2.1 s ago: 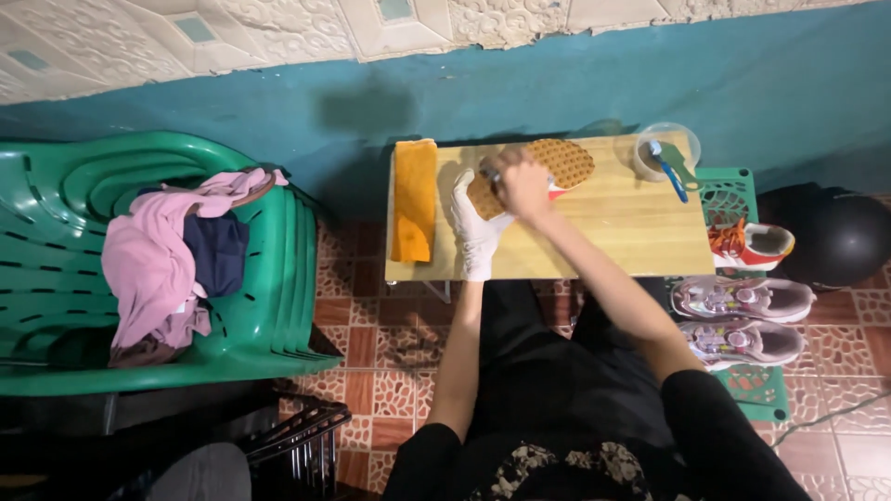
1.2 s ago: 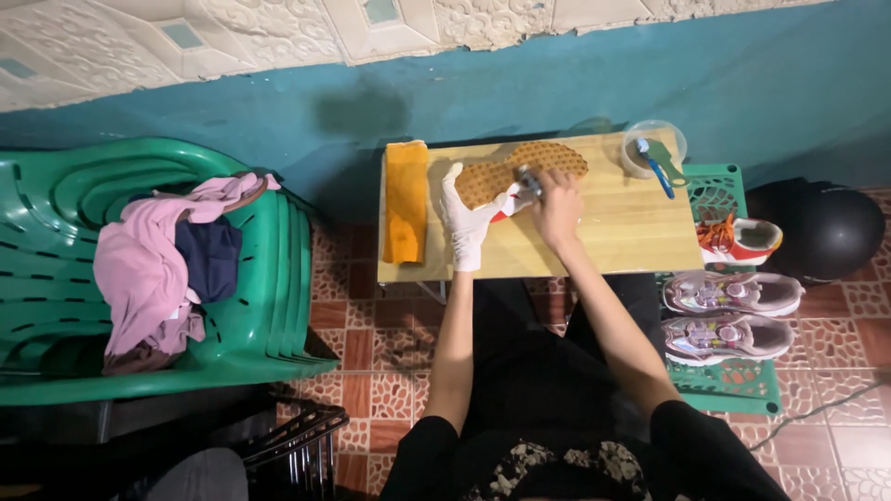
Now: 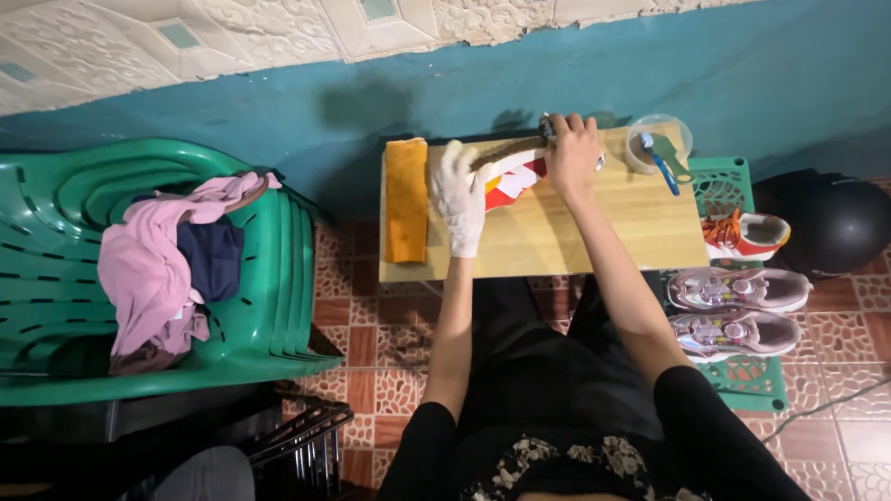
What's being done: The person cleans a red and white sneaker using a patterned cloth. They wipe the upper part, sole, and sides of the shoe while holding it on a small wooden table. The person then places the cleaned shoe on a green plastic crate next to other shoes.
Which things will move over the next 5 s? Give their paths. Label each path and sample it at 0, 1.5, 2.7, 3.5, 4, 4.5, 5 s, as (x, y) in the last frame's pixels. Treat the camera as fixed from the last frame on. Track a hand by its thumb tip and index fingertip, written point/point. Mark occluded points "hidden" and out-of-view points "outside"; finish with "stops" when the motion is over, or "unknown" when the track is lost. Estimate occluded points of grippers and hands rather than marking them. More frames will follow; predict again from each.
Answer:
dark floral patterned cloth: (550, 129) (497, 168) (529, 161) (517, 159) (537, 135) (545, 137) (536, 149)
left hand: (488, 166)/(477, 152) (496, 196)/(473, 154) (504, 201)/(473, 162) (501, 195)/(471, 157) stops
right hand: (552, 148)/(552, 123) (489, 186)/(484, 181) (506, 178)/(503, 163) (505, 175)/(501, 161) (537, 146)/(528, 126) (545, 153)/(543, 136) (537, 166)/(526, 148)

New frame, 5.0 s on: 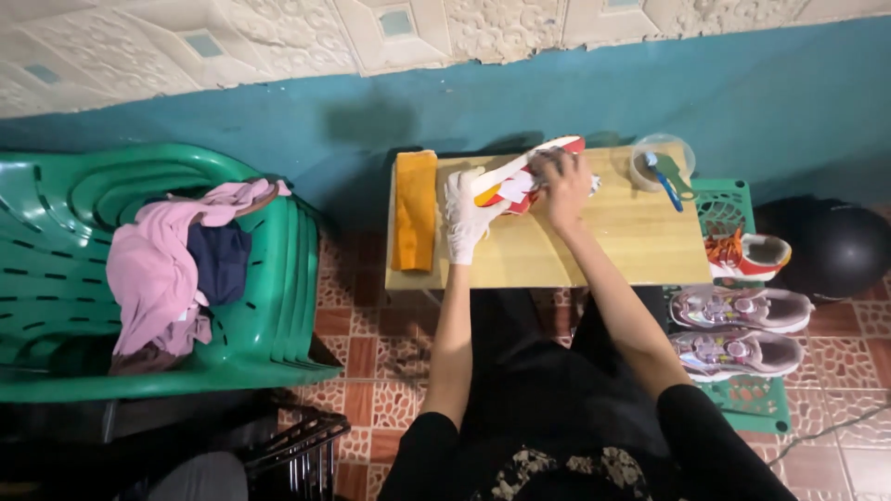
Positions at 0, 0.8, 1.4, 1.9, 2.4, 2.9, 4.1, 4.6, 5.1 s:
red and white sneaker: (518, 175) (525, 170) (517, 176) (531, 169) (539, 200) (529, 231) stops
dark floral patterned cloth: (544, 163) (507, 181) (533, 182) (597, 218) (598, 216) (554, 177) (486, 186) (475, 214) (463, 196)
left hand: (509, 204)/(481, 171) (505, 206)/(482, 165) (508, 207)/(477, 168) (500, 209)/(512, 170) (528, 210)/(518, 208) (575, 199)/(517, 150) (453, 204)/(443, 191) (473, 181)/(449, 169) (459, 168)/(427, 157)
right hand: (544, 179)/(535, 161) (500, 194)/(493, 182) (517, 194)/(508, 182) (614, 195)/(611, 190) (616, 197)/(611, 194) (560, 194)/(575, 166) (522, 163)/(517, 136) (487, 188)/(485, 164) (487, 182)/(490, 171)

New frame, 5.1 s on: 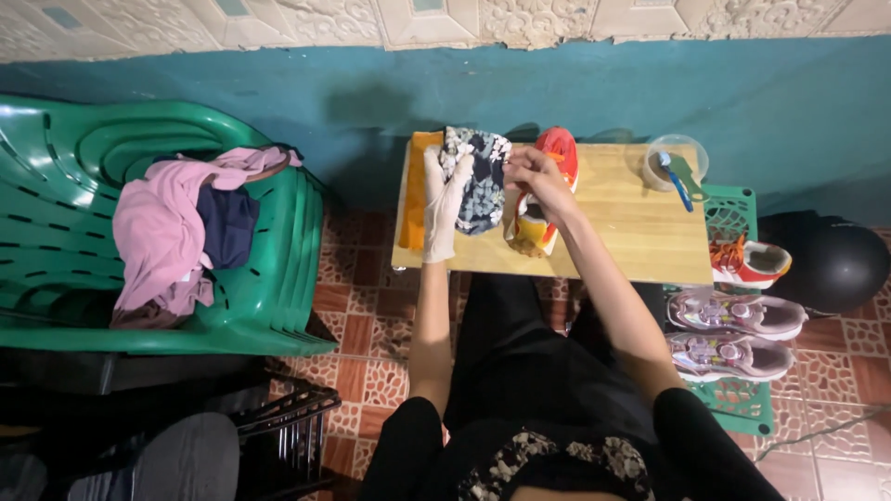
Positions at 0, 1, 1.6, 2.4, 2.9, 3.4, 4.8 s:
red and white sneaker: (543, 198) (547, 187) (548, 185) (551, 188) (544, 187) (544, 193) (536, 222)
dark floral patterned cloth: (477, 178) (497, 143) (493, 166) (441, 187) (441, 187) (441, 187) (554, 163)
left hand: (476, 148)/(444, 135) (511, 123)/(489, 118) (492, 138)/(489, 135) (543, 162)/(522, 145) (544, 165)/(528, 154) (545, 176)/(526, 152) (528, 111)/(540, 97)
right hand: (501, 166)/(505, 155) (550, 166)/(578, 144) (570, 167)/(573, 152) (566, 170)/(572, 155) (559, 164)/(562, 148) (558, 165)/(561, 148) (556, 150)/(572, 112)

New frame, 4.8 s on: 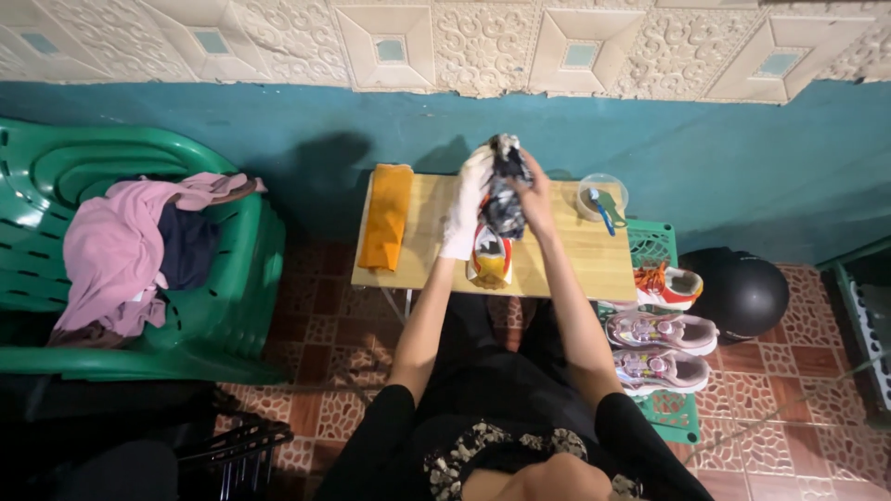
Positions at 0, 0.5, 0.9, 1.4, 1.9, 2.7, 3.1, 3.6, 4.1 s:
red and white sneaker: (490, 242) (488, 225) stops
dark floral patterned cloth: (504, 188) (492, 175) (510, 202) (506, 196) (492, 186) (505, 200) (502, 189) (507, 211) (507, 208)
left hand: (481, 142)/(492, 132) (505, 211)/(476, 167) (502, 212)/(479, 172) (500, 208)/(478, 171) stops
right hand: (507, 179)/(519, 147) (485, 179)/(487, 166) (504, 207)/(505, 195) (502, 198)/(506, 183) (486, 182)/(488, 176) (500, 200)/(503, 191) (493, 186)/(496, 177) (501, 205)/(505, 197) (502, 203)/(504, 188)

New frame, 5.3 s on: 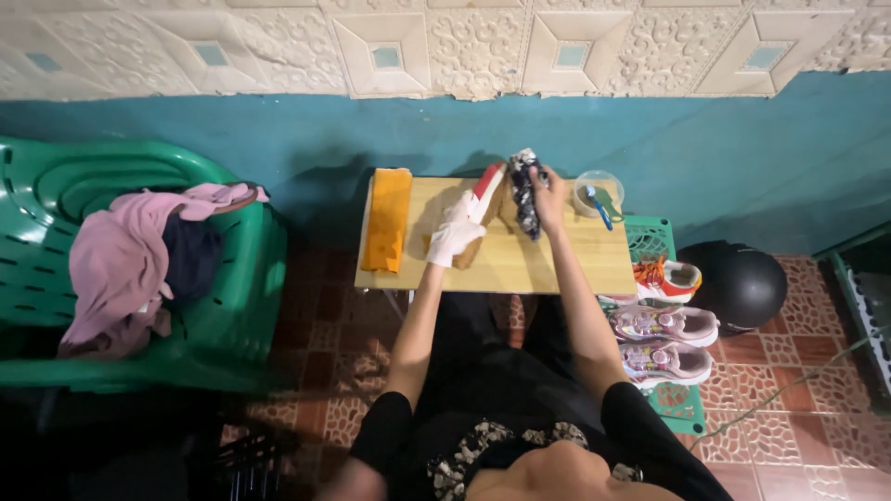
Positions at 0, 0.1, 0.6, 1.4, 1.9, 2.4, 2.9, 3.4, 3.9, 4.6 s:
dark floral patterned cloth: (526, 189) (534, 183) (527, 186) (517, 197) (521, 199) (520, 198) (518, 197) (511, 196) (505, 191) (514, 195)
left hand: (487, 231)/(473, 191) (480, 224)/(478, 184) (477, 236)/(448, 204) (478, 239)/(455, 211) stops
right hand: (530, 161)/(530, 161) (542, 156)/(541, 156) (515, 188)/(514, 183) (518, 200)/(510, 186) (529, 192)/(525, 179) (531, 192)/(526, 178) (528, 195)/(524, 178) (520, 200)/(513, 184) (506, 213)/(500, 195) (525, 198)/(521, 182)

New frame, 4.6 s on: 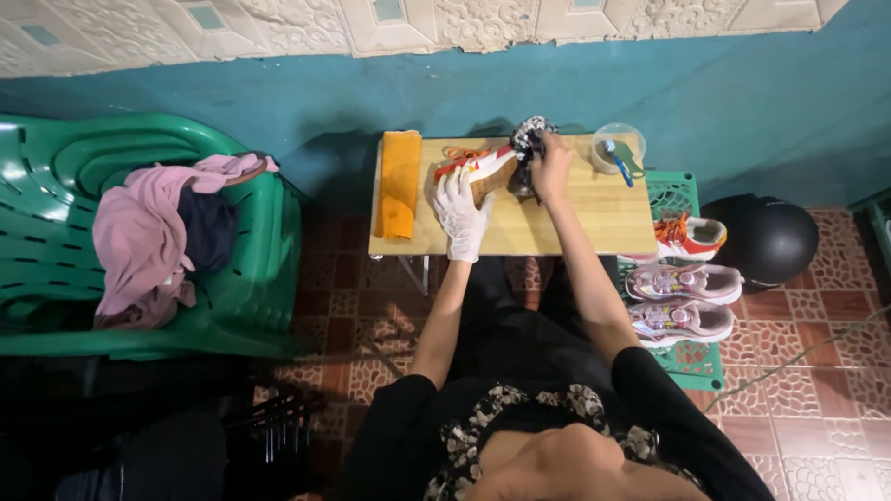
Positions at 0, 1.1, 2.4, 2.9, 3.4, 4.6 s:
dark floral patterned cloth: (528, 150) (512, 147) (534, 150) (534, 147) (526, 143) (508, 145)
right hand: (539, 153)/(535, 135) (512, 166)/(503, 152) (550, 147)/(547, 129) (550, 142)/(546, 128) (537, 144)/(536, 129) (512, 165)/(506, 145)

